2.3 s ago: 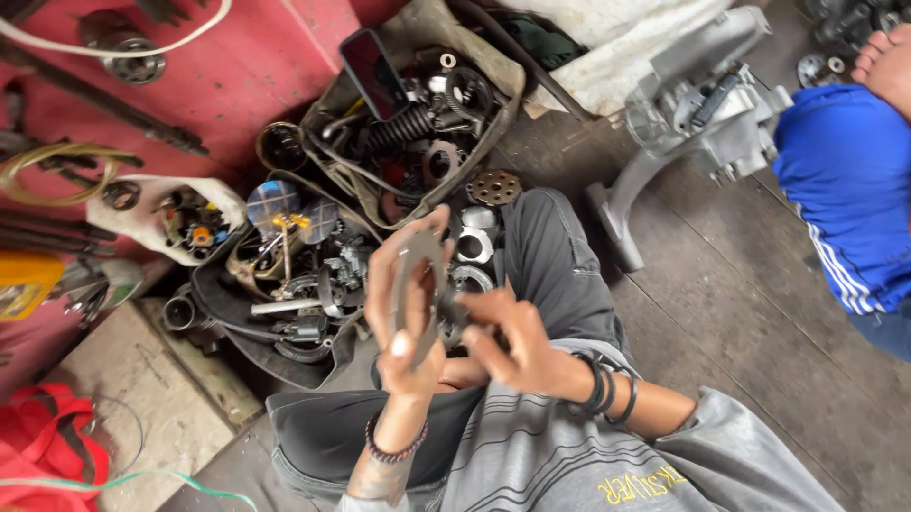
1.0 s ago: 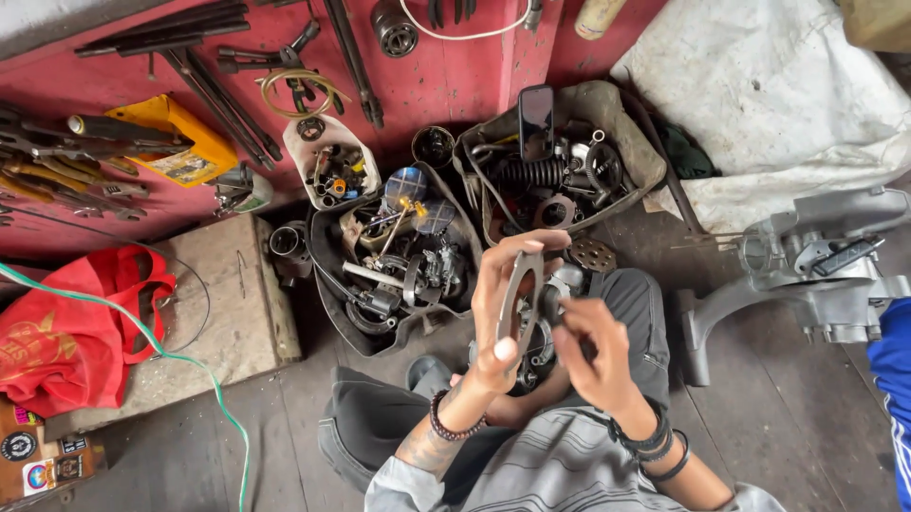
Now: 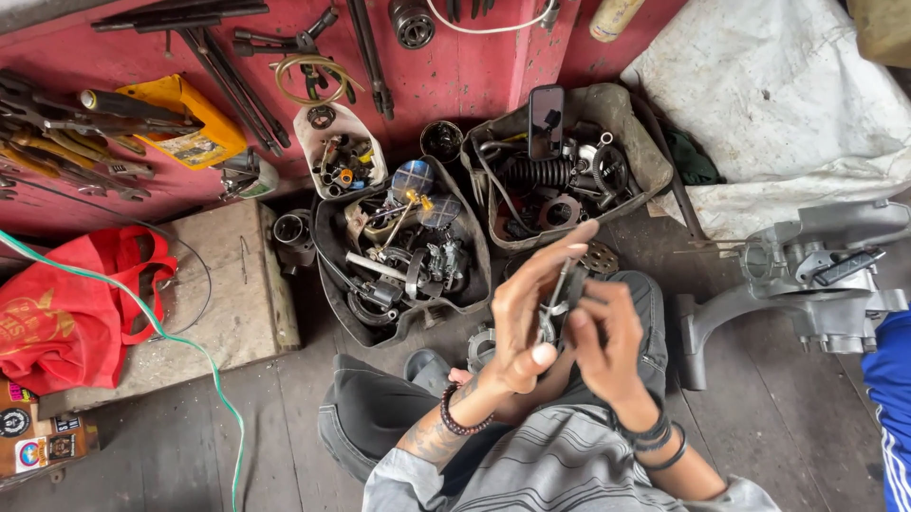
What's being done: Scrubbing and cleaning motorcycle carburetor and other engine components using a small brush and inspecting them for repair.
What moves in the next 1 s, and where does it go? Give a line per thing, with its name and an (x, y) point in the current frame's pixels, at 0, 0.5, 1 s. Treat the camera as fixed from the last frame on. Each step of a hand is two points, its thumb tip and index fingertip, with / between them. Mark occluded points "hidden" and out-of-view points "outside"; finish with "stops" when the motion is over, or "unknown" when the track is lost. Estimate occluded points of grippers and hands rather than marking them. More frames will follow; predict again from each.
flat metal clutch plate ring: (555, 302) (565, 314) (534, 293)
small black scrub brush: (574, 296) (591, 292) (614, 312)
left hand: (552, 363)/(590, 249) (553, 381)/(596, 266) (500, 312)/(552, 238)
right hand: (588, 305)/(582, 278) (594, 297)/(589, 275) (619, 309)/(586, 287)

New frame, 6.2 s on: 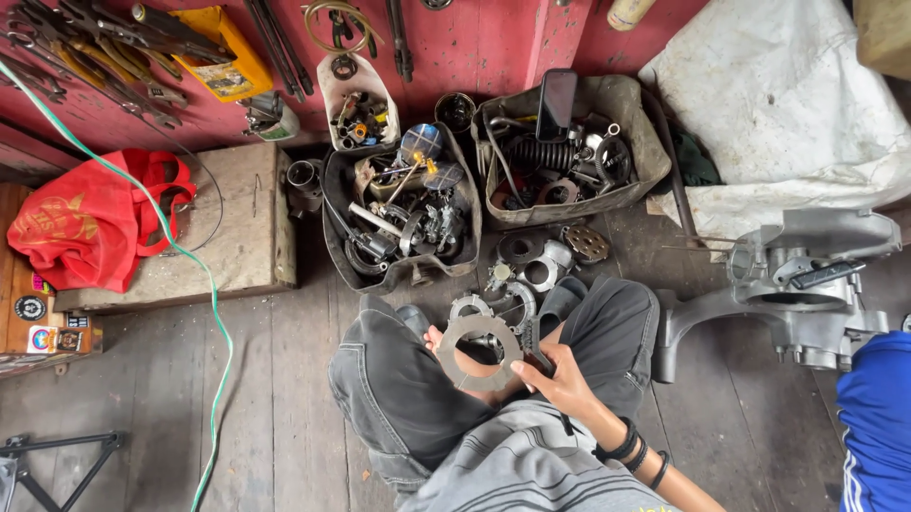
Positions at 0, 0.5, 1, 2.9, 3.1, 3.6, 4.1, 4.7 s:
flat metal clutch plate ring: (478, 353) (488, 338) (509, 345) (486, 324) (486, 322) (568, 299) (520, 305) (504, 276)
small black scrub brush: (541, 363) (549, 345) (560, 338) (544, 325) (545, 324) (609, 310) (575, 316) (507, 389)
right hand: (514, 359)/(532, 384) (521, 348)/(537, 369) (542, 349)/(556, 358) (523, 331)/(532, 341) (524, 329)/(533, 341) (595, 308)/(584, 302) (565, 316)/(543, 306) (508, 429)/(508, 447)

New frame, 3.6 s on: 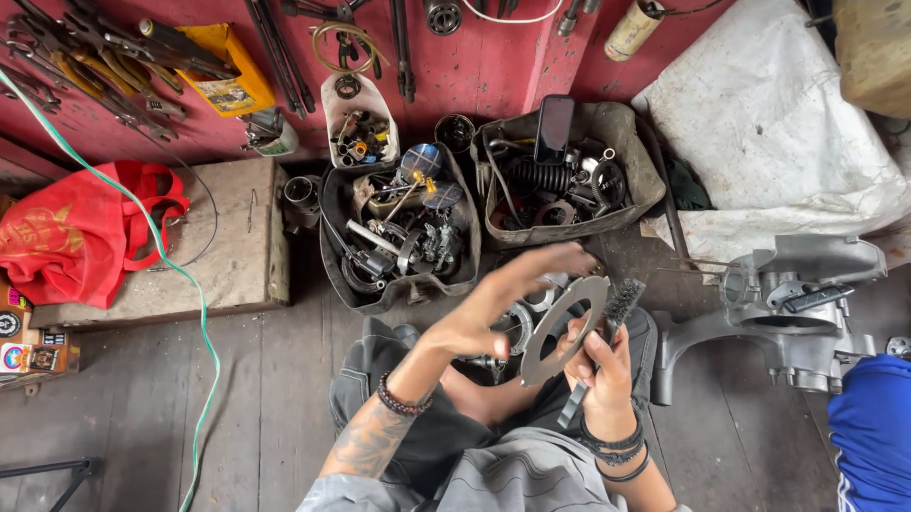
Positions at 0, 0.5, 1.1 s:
flat metal clutch plate ring: (564, 330) (520, 334) (510, 304)
small black scrub brush: (604, 341) (571, 346) (501, 421)
left hand: (508, 363)/(576, 248) (482, 396)/(544, 268) (488, 366)/(528, 235)
right hand: (591, 338)/(579, 333) (562, 346)/(540, 337) (503, 463)/(502, 482)

